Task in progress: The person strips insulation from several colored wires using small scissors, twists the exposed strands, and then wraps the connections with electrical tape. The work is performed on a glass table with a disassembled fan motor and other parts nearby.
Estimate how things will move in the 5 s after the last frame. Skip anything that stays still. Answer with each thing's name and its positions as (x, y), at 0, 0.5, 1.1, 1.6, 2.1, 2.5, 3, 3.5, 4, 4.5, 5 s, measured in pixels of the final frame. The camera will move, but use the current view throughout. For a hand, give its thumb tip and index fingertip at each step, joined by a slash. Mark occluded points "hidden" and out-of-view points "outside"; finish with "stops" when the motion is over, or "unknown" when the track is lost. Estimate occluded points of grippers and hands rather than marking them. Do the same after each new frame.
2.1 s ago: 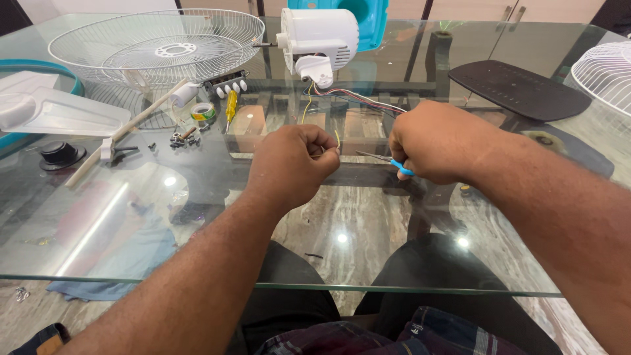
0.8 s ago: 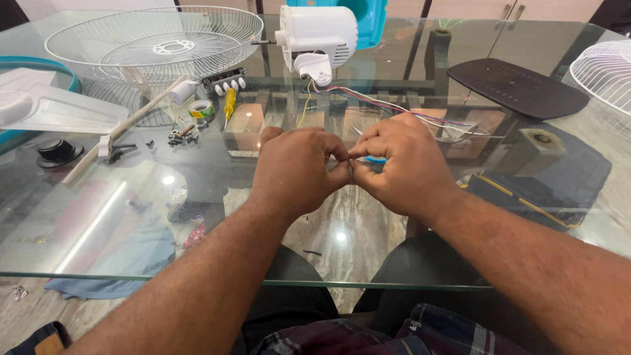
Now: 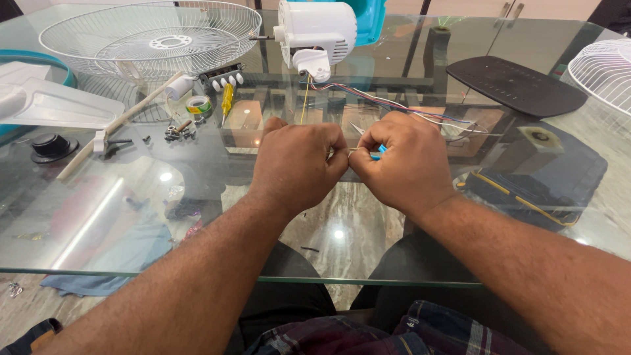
left hand: (345, 151)/(336, 157) (341, 151)/(332, 158) (347, 148)/(344, 149) (348, 143)/(340, 150) (340, 145)/(334, 151) (343, 142)/(338, 146) (348, 145)/(347, 145) (348, 147)/(343, 149) (344, 143)/(345, 139) (343, 145)/(343, 142) (341, 141)/(345, 136)
right hand: (359, 151)/(368, 150) (360, 149)/(370, 149) (355, 152)/(362, 146) (356, 152)/(360, 147) (365, 146)/(369, 145) (359, 148)/(360, 134) (359, 145)/(363, 141) (362, 146)/(370, 147) (360, 144)/(366, 140) (358, 143)/(361, 141) (356, 144)/(359, 143)

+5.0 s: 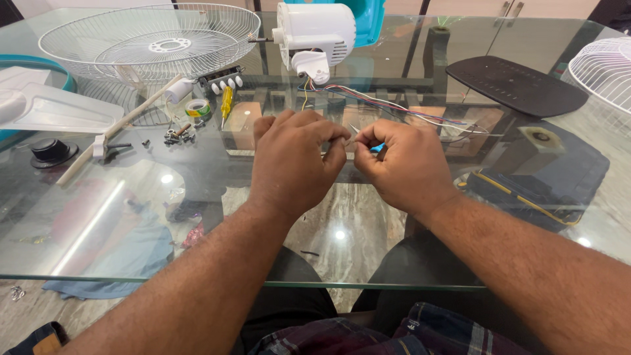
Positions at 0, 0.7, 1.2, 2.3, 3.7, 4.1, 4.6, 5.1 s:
left hand: (340, 144)/(345, 139) (343, 148)/(339, 149) (345, 149)/(341, 152) (341, 155)/(331, 155) (339, 149)/(334, 149) (339, 154)/(334, 154) (342, 162)/(332, 160) (342, 159)/(331, 158)
right hand: (356, 147)/(359, 145) (353, 148)/(356, 147) (352, 150)/(356, 148) (348, 157)/(352, 144) (350, 154)/(353, 149) (352, 157)/(353, 151) (350, 162)/(354, 161) (352, 161)/(357, 160)

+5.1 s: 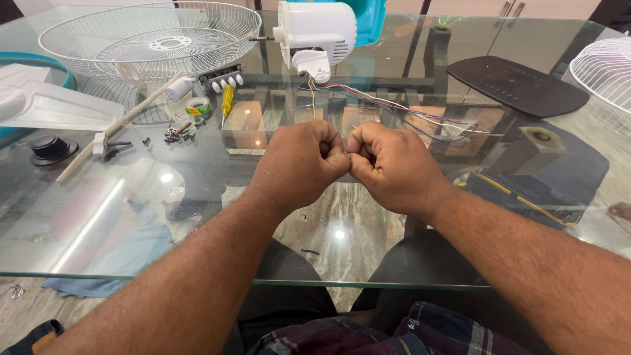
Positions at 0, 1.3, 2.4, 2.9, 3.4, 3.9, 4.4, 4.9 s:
yellow motor wire: (314, 110) (304, 104) (305, 101) (303, 106) (302, 107) (301, 104) (299, 110) (300, 100)
left hand: (342, 157)/(332, 157) (339, 146)/(335, 143) (326, 136)/(325, 128) (339, 150)/(335, 147) (339, 156)/(327, 156) (328, 139)/(326, 141) (338, 158)/(328, 155) (324, 126)/(327, 115)
right hand: (352, 160)/(357, 159) (349, 151)/(355, 149) (351, 146)/(354, 154) (351, 150)/(350, 150) (349, 158)/(349, 155) (349, 150)/(349, 155) (347, 156)/(349, 154) (349, 149)/(352, 152)

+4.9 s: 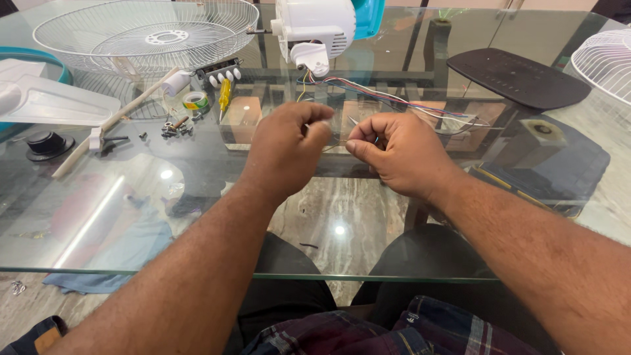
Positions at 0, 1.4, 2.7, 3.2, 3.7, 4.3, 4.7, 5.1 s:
blue-handled scissors: (373, 138) (384, 149) (366, 161) (446, 143) (564, 157) (548, 133) stops
yellow motor wire: (300, 97) (299, 101) (301, 104) (304, 101) (301, 110) (302, 116) stops
left hand: (324, 123)/(327, 112) (328, 132)/(327, 130) (342, 139)/(334, 140) (344, 141)/(339, 117) (372, 135)/(368, 113) (393, 132)/(389, 105) (388, 126)/(380, 100) (386, 130)/(379, 99)
right hand: (349, 146)/(352, 149) (393, 163)/(380, 128) (363, 163)/(368, 177) (463, 157)/(475, 134) (586, 172)/(573, 163) (402, 119)/(396, 133) (421, 101)/(433, 135) (405, 121)/(409, 116)

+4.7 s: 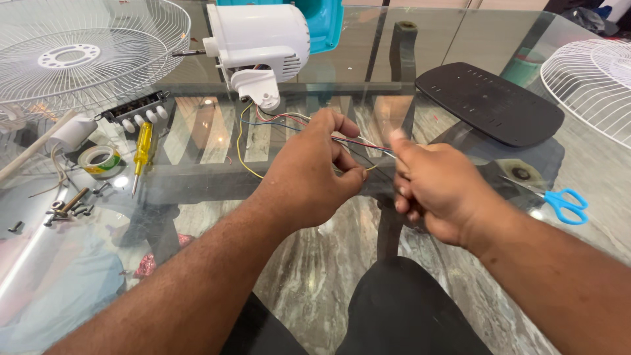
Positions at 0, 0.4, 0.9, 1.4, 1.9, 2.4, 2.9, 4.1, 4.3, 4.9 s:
yellow motor wire: (245, 165) (244, 165) (242, 172) (242, 171) (326, 201) (269, 207) (269, 229) (264, 175) (262, 158) (284, 216)
bundle of colored wires: (365, 144) (365, 144) (365, 144) (365, 144) (365, 144) (288, 177) (289, 217) (277, 158) (270, 187) (308, 214)
white fan motor: (260, 42) (260, 42) (260, 42) (260, 42) (260, 42) (260, 42) (260, 42) (253, 61) (246, 47) (246, 47)
green-yellow tape roll: (101, 161) (101, 161) (101, 161) (101, 161) (101, 161) (101, 161) (101, 161) (101, 161) (101, 161) (142, 133)
left hand: (358, 177)/(347, 140) (356, 184)/(345, 140) (346, 180)/(335, 134) (345, 190)/(337, 145) (318, 149)/(291, 132) (288, 109)/(252, 132) (263, 132)/(256, 131) (297, 170)/(291, 179) (302, 204)/(285, 214) (156, 149)/(148, 134)
right hand: (397, 134)/(412, 178) (378, 172)/(384, 165) (394, 134)/(390, 189) (371, 173)/(378, 174) (401, 141)/(426, 112) (321, 201)/(313, 196) (313, 144)/(317, 129) (295, 110)/(297, 80) (313, 109)/(310, 92) (291, 130)/(304, 123)

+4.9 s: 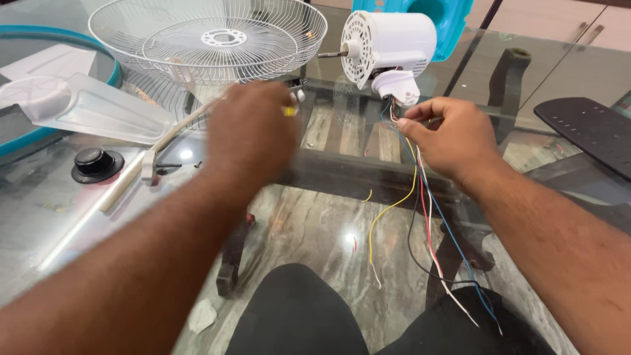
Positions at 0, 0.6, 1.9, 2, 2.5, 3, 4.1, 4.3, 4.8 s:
blue-handled scissors: outside outside outside outside (610, 234) (537, 227) (448, 196) (454, 187) (446, 180)
bundle of colored wires: (426, 200) (421, 200) (421, 200) (421, 200) (421, 200) (422, 195) (428, 173) (429, 166) (430, 227)
green-yellow tape roll: (289, 106) (347, 125) hidden hidden hidden hidden hidden hidden hidden
left hand: (297, 122)/(289, 108) (345, 141)/(345, 111) (396, 162)/(395, 161) (391, 154)/(384, 159) (392, 138)/(388, 147) (410, 138)/(407, 149) (409, 125)/(393, 98) (414, 125)/(389, 90) (422, 137)/(396, 101)
right hand: (403, 127)/(413, 122) (429, 140)/(420, 125) (440, 139)/(431, 148) (463, 137)/(446, 140) outside (545, 247)/(536, 232) (434, 195)/(407, 206) (451, 179)/(408, 202) (439, 176)/(415, 189)

